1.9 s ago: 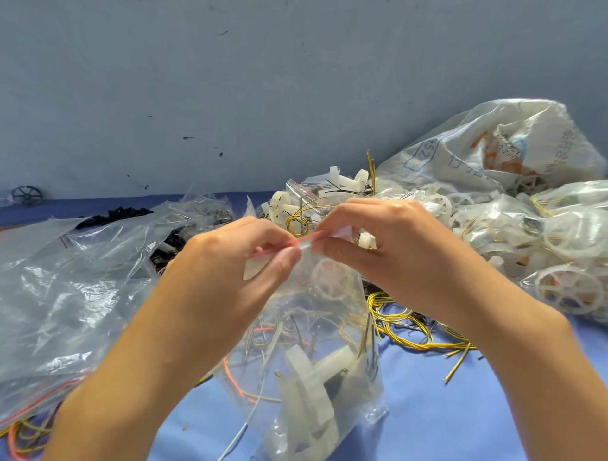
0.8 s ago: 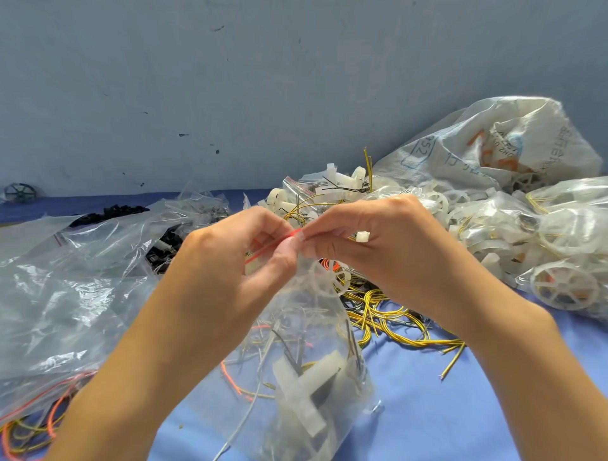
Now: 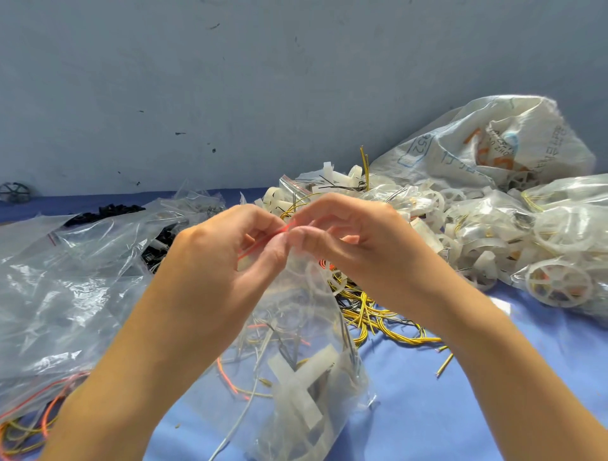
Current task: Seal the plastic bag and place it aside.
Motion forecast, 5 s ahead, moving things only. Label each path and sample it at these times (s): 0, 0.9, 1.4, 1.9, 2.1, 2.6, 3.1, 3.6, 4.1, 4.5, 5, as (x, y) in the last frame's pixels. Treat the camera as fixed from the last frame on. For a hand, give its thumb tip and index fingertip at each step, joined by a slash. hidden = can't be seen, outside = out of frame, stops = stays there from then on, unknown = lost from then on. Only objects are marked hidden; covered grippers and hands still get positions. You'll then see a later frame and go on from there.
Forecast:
filled clear zip bag with red seal: (285, 344) (307, 329) (300, 315) (285, 274) (287, 265) (422, 299) (591, 271) (590, 218) stops
left hand: (297, 238)/(298, 241) (263, 261)/(263, 268) (207, 259)/(208, 266) (178, 209)/(173, 213) (161, 137)/(177, 159) (556, 238)/(516, 203) outside (607, 190)/outside (439, 199)/(438, 221) (141, 283)/(132, 295) outside
right hand: (288, 232)/(286, 237) (361, 202)/(352, 221) (366, 203)/(356, 219) (383, 184)/(374, 199) (440, 159)/(431, 175) (591, 171)/(588, 167) outside outside (441, 238)/(429, 233) (214, 321)/(205, 312) (203, 336)/(192, 324)

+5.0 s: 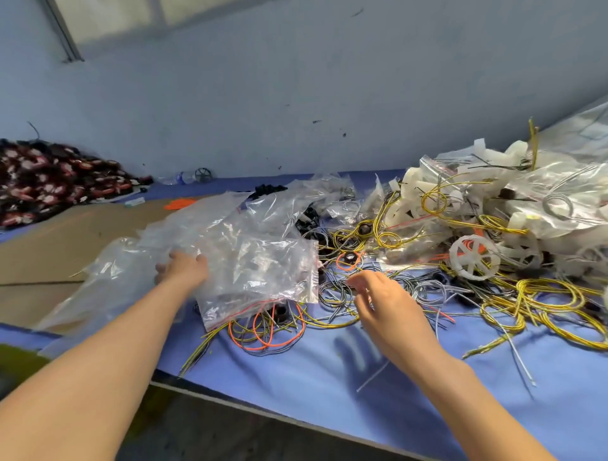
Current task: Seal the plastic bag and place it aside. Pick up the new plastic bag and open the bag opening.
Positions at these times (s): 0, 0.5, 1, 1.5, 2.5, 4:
clear zip bag with red seal: (249, 261) (270, 261) (305, 264) (347, 247) (591, 308) (594, 320)
crumpled empty clear zip bag: (266, 290) (289, 279) (281, 279) (268, 263) (341, 294) (341, 294)
left hand: (197, 258)/(173, 261) (220, 247)/(219, 265) (250, 250)/(250, 267) (222, 214)/(232, 219) (494, 297)/(503, 316) (468, 255)/(463, 259)
right hand: (357, 292)/(348, 281) (340, 307)/(329, 293) (322, 303)/(315, 295) (440, 223)/(432, 226) (530, 319)/(499, 303) (502, 346)/(521, 348)

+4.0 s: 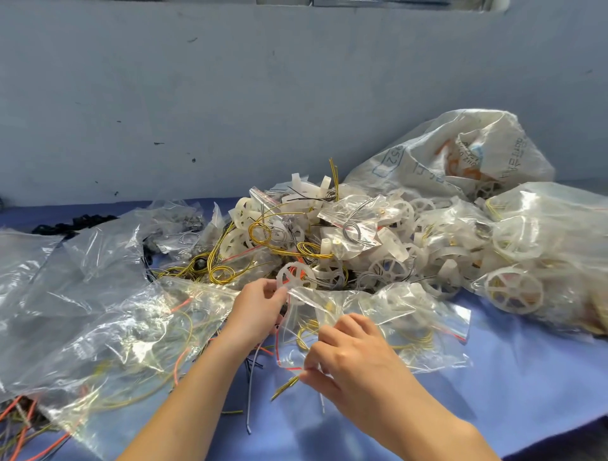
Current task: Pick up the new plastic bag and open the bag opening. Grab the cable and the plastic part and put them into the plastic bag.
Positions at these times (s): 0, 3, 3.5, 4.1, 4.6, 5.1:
clear zip bag with red seal: (375, 328) hidden (328, 392) (312, 381) (300, 381) (300, 381)
white plastic spoked wheel: (296, 278) hidden hidden (377, 347) (361, 349) (345, 352)

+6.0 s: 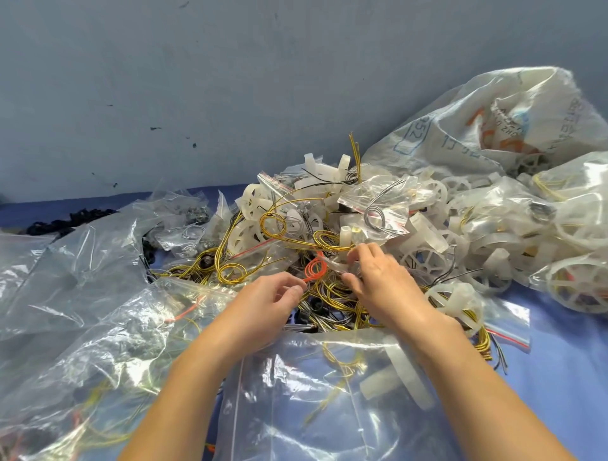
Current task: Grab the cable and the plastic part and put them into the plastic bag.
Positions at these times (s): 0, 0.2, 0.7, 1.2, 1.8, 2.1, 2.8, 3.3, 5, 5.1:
clear zip bag with red seal: (328, 404) (328, 404) (328, 404) (328, 404) (328, 404) (343, 409) (336, 426) (308, 435) (322, 445) (323, 442)
white plastic spoked wheel: (401, 377) (401, 377) (401, 377) (401, 377) (401, 377) (401, 377) (386, 381) hidden (416, 395) (422, 403)
white plastic spoked wheel: (348, 259) (344, 257) (332, 244) (324, 236) (147, 354) (161, 363) (234, 419) (324, 409) (387, 383) (389, 386)
left hand: (303, 285)/(311, 284) (296, 288)/(305, 290) (277, 282)/(288, 283) (287, 258)/(301, 247) (144, 321)/(143, 337) (176, 355)/(199, 360) (247, 400)/(241, 435) (292, 389)/(299, 381) (268, 400)/(276, 407) (215, 325)/(229, 347)
right hand: (342, 274)/(346, 261) (341, 261)/(346, 264) (333, 233)/(344, 247) (341, 213)/(325, 247) (248, 366)/(190, 383) (239, 371)/(219, 382) (233, 354)/(220, 364) (290, 335)/(250, 315) (240, 391)/(227, 363) (242, 377)/(229, 352)

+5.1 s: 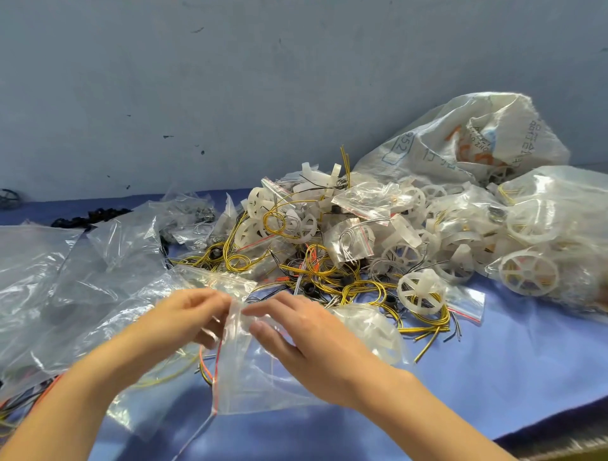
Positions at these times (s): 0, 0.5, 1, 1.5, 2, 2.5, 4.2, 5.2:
clear zip bag with red seal: (309, 361) (305, 379) (305, 379) (305, 379) (305, 379) (305, 379) (287, 379) (300, 377)
white plastic spoked wheel: (380, 340) (356, 362) (356, 362) (356, 362) (356, 362) (356, 362) hidden (353, 362)
white plastic spoked wheel: (356, 326) (328, 342) (328, 342) (328, 342) (328, 342) (328, 342) (321, 357) (326, 347)
coiled grey cable: hidden (276, 308) (280, 247) (291, 245) (274, 238) (299, 255) (285, 368) (285, 385)
left hand: (229, 294)/(239, 312) (269, 305)/(267, 309) (263, 240)/(264, 237) (262, 249)/(273, 252) (242, 233)/(262, 244) (278, 274)/(300, 273) (278, 337)/(281, 355) (244, 380)/(257, 380)
right hand: (252, 323)/(241, 311) (324, 240)/(307, 236) (304, 256)/(297, 238) (316, 250)/(303, 266) (293, 276)/(279, 286) (276, 276)/(285, 280) (281, 285)/(253, 276) (326, 275)/(312, 272)

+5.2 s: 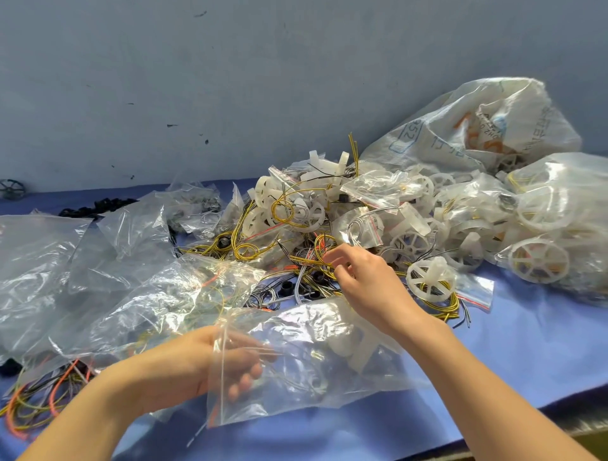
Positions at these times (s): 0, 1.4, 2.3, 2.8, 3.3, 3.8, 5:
coiled grey cable: (299, 369) (316, 363) (316, 363) (316, 363) (316, 363) (316, 363) (320, 370)
coiled yellow cable: (364, 280) (364, 280) (364, 277) (346, 243) (318, 240) (284, 206) (213, 369)
left hand: (259, 364)/(270, 364) (293, 288)/(308, 289) (298, 275)/(308, 279) (327, 242)/(333, 255) (288, 233)/(296, 223) (214, 216)/(234, 221) (179, 379)/(182, 388)
right hand: (337, 263)/(322, 260) (361, 267)/(348, 269) (364, 280)/(349, 269) (336, 235)/(325, 224) (337, 254)/(321, 247) (342, 244)/(332, 246) (293, 272)/(292, 281)

